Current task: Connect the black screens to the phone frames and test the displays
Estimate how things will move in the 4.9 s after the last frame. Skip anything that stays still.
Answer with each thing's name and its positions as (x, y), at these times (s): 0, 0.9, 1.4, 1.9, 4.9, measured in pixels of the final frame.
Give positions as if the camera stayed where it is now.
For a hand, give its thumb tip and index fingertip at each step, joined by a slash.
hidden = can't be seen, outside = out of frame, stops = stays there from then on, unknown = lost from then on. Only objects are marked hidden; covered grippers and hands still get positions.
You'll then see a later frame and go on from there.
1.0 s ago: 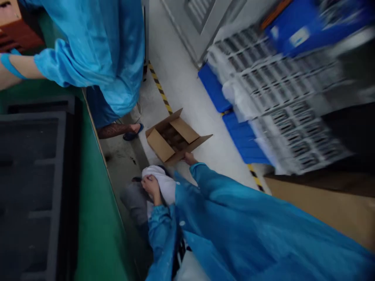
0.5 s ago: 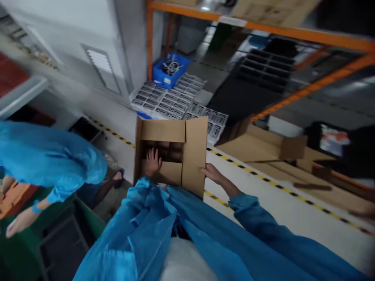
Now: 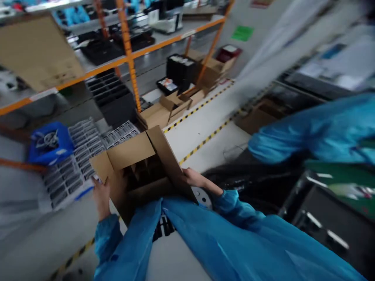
brown cardboard box with dividers: (142, 176) (206, 128) (206, 181) (195, 195) (238, 71)
right hand: (179, 178)/(182, 180) (214, 163)/(211, 166) unknown

